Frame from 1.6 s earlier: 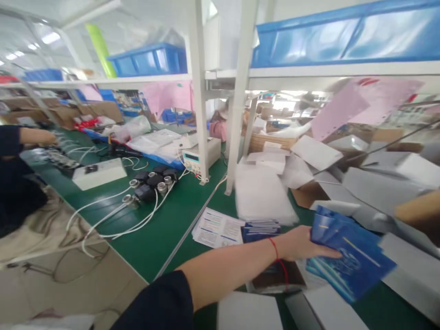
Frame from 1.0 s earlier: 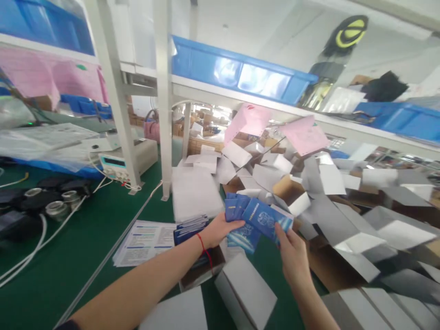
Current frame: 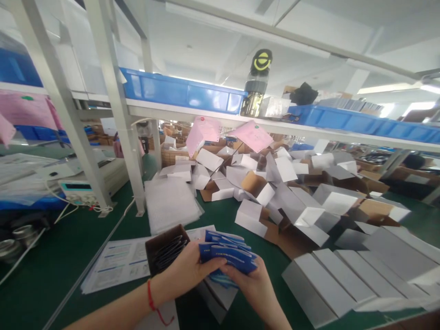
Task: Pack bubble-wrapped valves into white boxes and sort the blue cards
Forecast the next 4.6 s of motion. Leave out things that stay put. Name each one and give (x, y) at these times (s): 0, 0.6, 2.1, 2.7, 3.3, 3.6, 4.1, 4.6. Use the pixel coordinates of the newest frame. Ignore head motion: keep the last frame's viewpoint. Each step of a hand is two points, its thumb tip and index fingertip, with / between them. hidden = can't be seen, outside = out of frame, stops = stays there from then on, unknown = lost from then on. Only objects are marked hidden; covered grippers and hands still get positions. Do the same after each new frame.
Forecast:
stack of blue cards: (228, 255) (231, 267) (172, 251) (174, 247) (170, 238) (168, 234) (111, 211) (89, 217)
small white card box: (168, 254) (168, 254) (168, 254) (168, 254) (171, 259) (166, 254) (104, 231) (86, 233)
left hand: (225, 256)/(228, 247) (220, 286)/(221, 235) (157, 280)/(165, 271) (173, 270)/(171, 230) (123, 275)/(129, 254) (127, 287)/(134, 264) (123, 293)/(134, 267) (121, 294)/(134, 269)
right hand: (222, 263)/(220, 254) (218, 282)/(217, 259) (174, 243)/(163, 252) (171, 238)/(168, 224) (186, 252)/(185, 257) (176, 245)/(181, 249) (117, 227)/(124, 228) (110, 226)/(118, 223)

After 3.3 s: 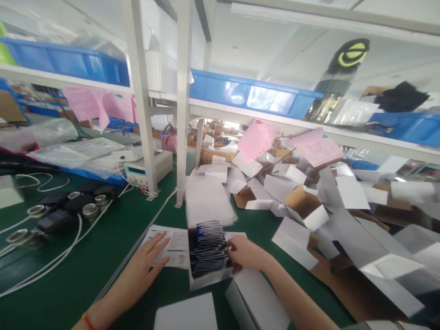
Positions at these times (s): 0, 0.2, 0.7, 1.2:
stack of blue cards: (208, 236) (207, 231) (160, 195) (144, 197)
small white card box: (210, 258) (206, 252) (154, 212) (141, 209)
left hand: (165, 258)/(171, 239) (166, 269)/(173, 249) (163, 273)/(173, 252) (161, 273)/(173, 254)
right hand: (223, 255)/(222, 261) (214, 245)/(219, 251) (164, 211)/(168, 213) (158, 209)/(163, 207)

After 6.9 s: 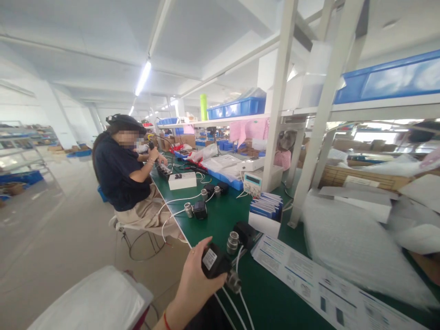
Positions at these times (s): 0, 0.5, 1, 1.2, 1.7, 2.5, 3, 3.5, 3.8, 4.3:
black motorized valve with white cable: (217, 264) (278, 319) outside outside outside outside outside outside outside outside
left hand: (220, 273)/(213, 240) outside/(277, 297) outside outside outside outside outside outside outside outside

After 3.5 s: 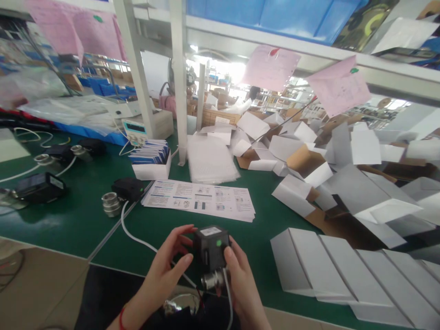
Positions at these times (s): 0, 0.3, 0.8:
black motorized valve with white cable: (215, 260) (195, 268) (184, 277)
left hand: (193, 250)/(196, 230) (197, 283)/(204, 238) (189, 278)/(185, 247)

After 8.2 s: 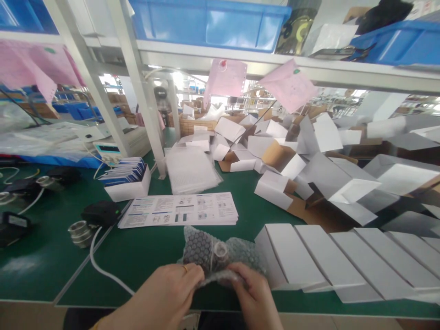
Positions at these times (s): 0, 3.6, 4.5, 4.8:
black motorized valve with white cable: (210, 252) hidden (190, 262) (189, 266)
bubble wrap bag: (221, 257) hidden (190, 260) (190, 264)
white cardboard box with brown interior: (283, 159) (169, 240) (170, 247) (174, 248)

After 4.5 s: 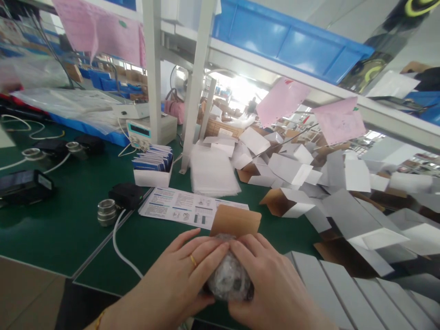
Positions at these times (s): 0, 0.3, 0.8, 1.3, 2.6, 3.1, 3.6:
black motorized valve with white cable: (229, 272) (227, 276) (245, 283) (236, 278) (232, 284) hidden hidden
bubble wrap bag: (229, 270) (227, 274) (243, 279) (236, 276) (232, 282) hidden hidden
white cardboard box with brown interior: (230, 257) (232, 260) (243, 269) (238, 273) (235, 281) (232, 291) (229, 289)
left hand: (209, 280)/(232, 246) (203, 281)/(221, 233) (222, 291)/(241, 285) (245, 319)/(238, 287) (211, 297)/(224, 286) (204, 278)/(213, 287) (215, 302)/(237, 279)
right hand: (239, 289)/(224, 258) (244, 290)/(224, 259) (251, 298)/(243, 275) (232, 299)/(231, 297) (249, 274)/(237, 253) outside/(229, 286) (232, 307)/(224, 282)

